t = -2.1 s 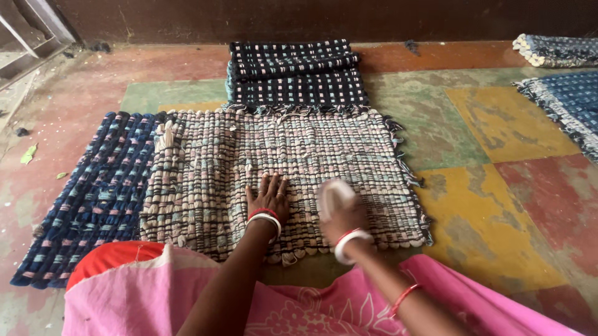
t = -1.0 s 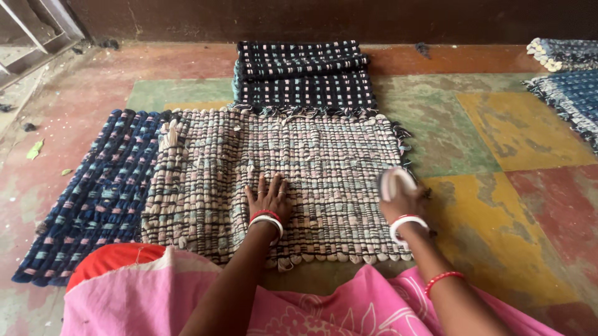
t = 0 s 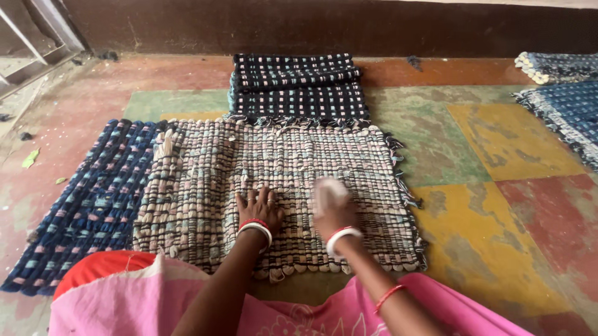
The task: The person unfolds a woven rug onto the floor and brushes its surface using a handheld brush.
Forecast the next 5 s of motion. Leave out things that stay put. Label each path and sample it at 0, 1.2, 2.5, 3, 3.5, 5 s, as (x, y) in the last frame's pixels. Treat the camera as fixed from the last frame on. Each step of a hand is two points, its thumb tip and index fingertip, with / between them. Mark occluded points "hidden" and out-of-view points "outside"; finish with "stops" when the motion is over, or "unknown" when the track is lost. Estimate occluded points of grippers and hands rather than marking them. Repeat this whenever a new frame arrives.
white and pink oval scrub brush: (330, 196) (390, 194) (392, 220) (299, 221) (354, 196) (335, 189)
left hand: (281, 209)/(270, 190) (278, 210)/(271, 191) (280, 221)/(279, 198) (280, 222)/(278, 198) (280, 218)/(273, 196) (279, 211)/(268, 196)
right hand: (318, 216)/(326, 189) (373, 209)/(399, 183) (380, 241)/(399, 204) (299, 247)/(296, 207) (339, 201)/(351, 188) (321, 208)/(352, 187)

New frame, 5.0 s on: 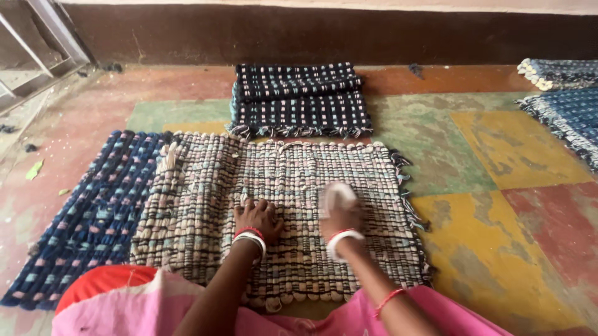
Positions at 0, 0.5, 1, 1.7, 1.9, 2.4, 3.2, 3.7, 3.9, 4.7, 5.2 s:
white and pink oval scrub brush: (339, 200) (389, 189) (321, 182) (326, 169) (386, 173) (305, 166) (323, 163) (308, 166) (303, 159) (316, 157) (330, 169)
left hand: (282, 222)/(271, 207) (282, 217)/(271, 208) (282, 197)/(272, 183) (284, 195)/(279, 176) (284, 196)/(278, 176) (282, 197)/(274, 177) (289, 196)/(274, 182) stops
right hand: (325, 220)/(356, 198) (373, 204)/(389, 178) (316, 202)/(319, 176) (321, 188)/(333, 167) (367, 188)/(380, 163) (302, 181)/(303, 163) (318, 180)/(325, 158) (305, 183)/(310, 162) (301, 180)/(301, 154) (309, 175)/(316, 151) (322, 180)/(329, 161)

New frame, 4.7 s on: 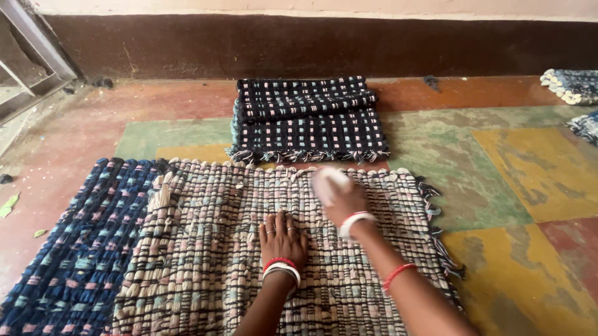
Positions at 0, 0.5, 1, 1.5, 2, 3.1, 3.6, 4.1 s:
white and pink oval scrub brush: (331, 186) (347, 199) (414, 192) (321, 213) (390, 213) (327, 238) (379, 233) (405, 222)
left hand: (303, 231)/(285, 213) (302, 233)/(285, 215) (305, 237)/(286, 215) (303, 239)/(286, 217) (304, 240)/(284, 217) (303, 247)/(288, 223) stops
right hand: (324, 207)/(330, 179) (338, 211)/(345, 189) (400, 209)/(411, 183) (319, 242)/(319, 208) (372, 224)/(401, 210) (324, 268)/(325, 225) (365, 248)/(388, 226) (393, 239)/(398, 215)

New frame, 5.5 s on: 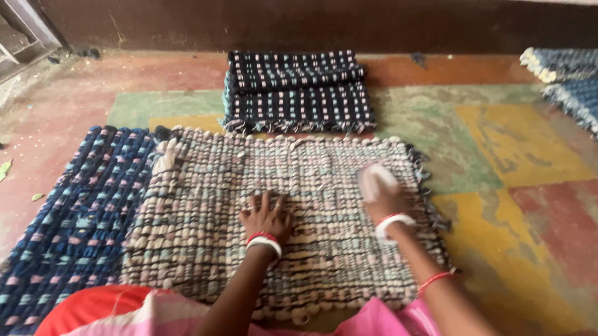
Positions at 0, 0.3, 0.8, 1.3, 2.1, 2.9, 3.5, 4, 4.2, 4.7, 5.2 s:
white and pink oval scrub brush: (377, 183) (355, 184) (395, 182) (309, 190) (321, 202) (321, 206) (302, 218) (383, 196) (304, 211) (396, 195) (380, 192)
right hand: (364, 202)/(377, 175) (338, 202)/(368, 179) (377, 196)/(389, 171) (307, 215)/(307, 183) (313, 229)/(318, 195) (309, 232)/(331, 196) (304, 241)/(306, 206) (368, 212)/(388, 191) (302, 242)/(314, 204) (377, 205)/(396, 186) (368, 196)/(377, 191)

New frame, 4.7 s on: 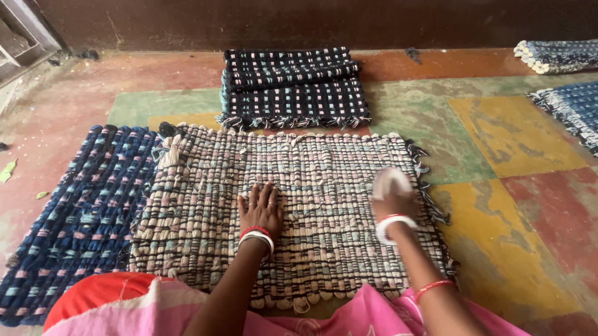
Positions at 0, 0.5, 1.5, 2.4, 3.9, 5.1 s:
white and pink oval scrub brush: (392, 187) (375, 183) (398, 186) (338, 190) (363, 187) (386, 161)
left hand: (279, 206)/(273, 186) (279, 207)/(273, 188) (279, 206)/(273, 187) (279, 206)/(272, 186) (280, 205)/(273, 185) (274, 184)/(264, 171)
right hand: (373, 197)/(391, 178) (363, 188)/(373, 183) (377, 196)/(405, 178) (330, 211)/(347, 185) (352, 194)/(363, 177) (366, 176)/(379, 151)

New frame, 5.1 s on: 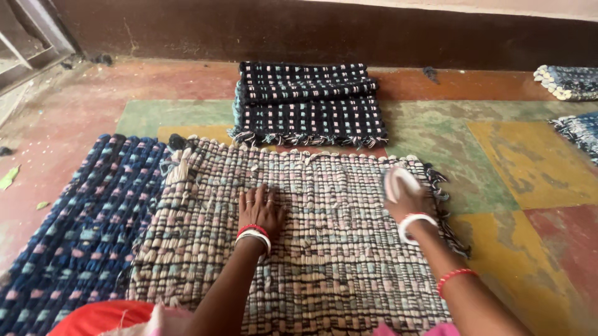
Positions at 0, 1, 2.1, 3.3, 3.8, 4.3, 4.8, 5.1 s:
white and pink oval scrub brush: (401, 186) (377, 177) (327, 200) (376, 198) (372, 185) (288, 192) (391, 186) (331, 187)
beige multicolored woven rug: (297, 233) (294, 231) (295, 232) (338, 233) (336, 228) (335, 233) (354, 237) (355, 237)
left hand: (283, 206)/(272, 191) (283, 202)/(268, 183) (283, 217)/(274, 194) (287, 215)/(275, 195) (264, 207)/(255, 186) (260, 204)/(247, 186) (286, 208)/(270, 189) (274, 212)/(263, 192)
right hand: (380, 200)/(393, 174) (361, 193)/(374, 171) (321, 228)/(323, 198) (357, 214)/(374, 185) (363, 207)/(369, 181) (284, 222)/(284, 190) (382, 207)/(389, 179) (318, 209)/(328, 185)

